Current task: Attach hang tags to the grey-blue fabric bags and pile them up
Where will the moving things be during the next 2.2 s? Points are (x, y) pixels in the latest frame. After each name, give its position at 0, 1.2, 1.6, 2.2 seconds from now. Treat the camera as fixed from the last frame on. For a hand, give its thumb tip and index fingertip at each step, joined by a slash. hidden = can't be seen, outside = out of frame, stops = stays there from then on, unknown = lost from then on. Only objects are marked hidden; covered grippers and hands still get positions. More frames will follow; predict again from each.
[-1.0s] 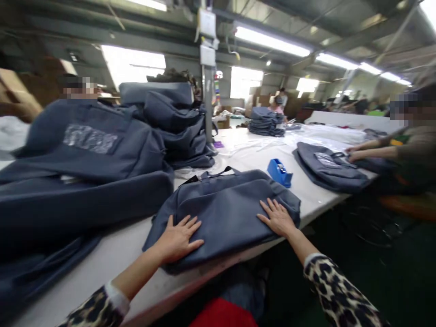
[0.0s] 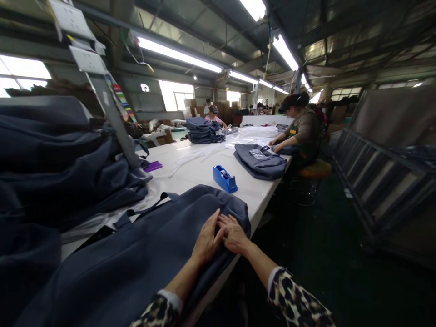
grey-blue fabric bag: (146, 257) (145, 257) (151, 250) (154, 249)
left hand: (223, 224)/(222, 209) (226, 232)/(232, 226) (228, 240)/(235, 236) (241, 219)/(242, 207)
right hand: (216, 231)/(212, 219) (237, 212)/(237, 202) (240, 211)/(236, 207) (240, 212)/(237, 208)

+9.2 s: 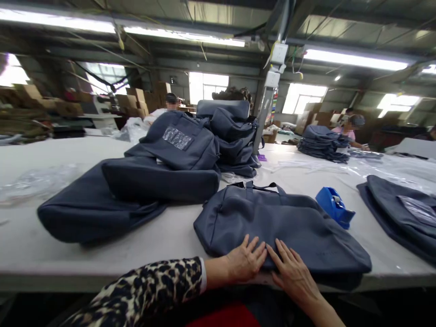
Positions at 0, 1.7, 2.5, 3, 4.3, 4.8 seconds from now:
grey-blue fabric bag: (279, 229) hidden (218, 256) (212, 265) (206, 248) (211, 265)
black and white hang tags: (236, 185) (236, 185) (239, 246) (241, 243) (248, 266) (250, 268)

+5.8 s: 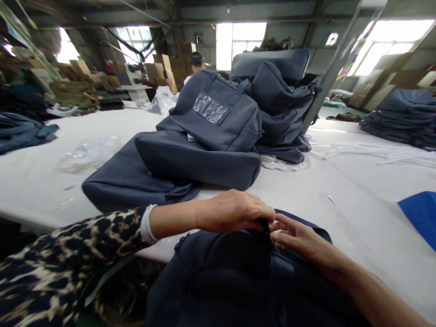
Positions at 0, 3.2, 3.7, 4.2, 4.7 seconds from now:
grey-blue fabric bag: (252, 283) (289, 316) (280, 289) (287, 299) (287, 298)
black and white hang tags: (267, 232) (249, 288) (260, 286) stops
left hand: (262, 231)/(269, 230) (238, 291)/(253, 263) (253, 283)/(267, 258) (270, 256)/(261, 245) (275, 249)/(266, 238)

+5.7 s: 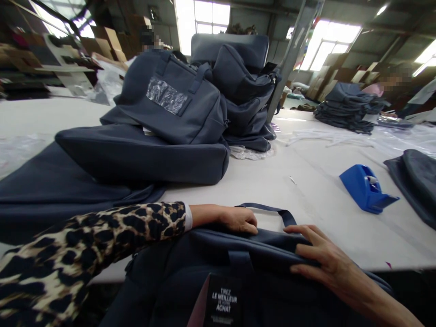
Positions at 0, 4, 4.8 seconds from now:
grey-blue fabric bag: (252, 283) (178, 291) (243, 315)
left hand: (256, 234)/(251, 239) outside (255, 254)/(253, 239)
right hand: (290, 266)/(303, 271) (249, 313)/(243, 305) (286, 313)/(279, 284)

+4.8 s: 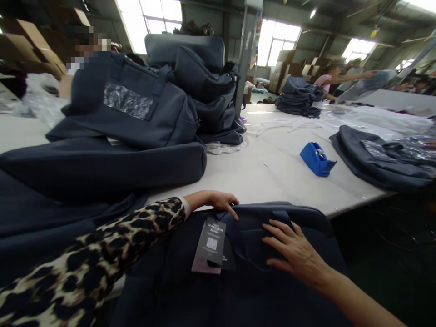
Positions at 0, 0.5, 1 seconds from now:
grey-blue fabric bag: (238, 272) (245, 277) (254, 272)
left hand: (240, 225)/(238, 216) (240, 221)/(234, 215) (237, 201)/(232, 199)
right hand: (269, 260)/(262, 242) (351, 301)/(362, 303) unknown

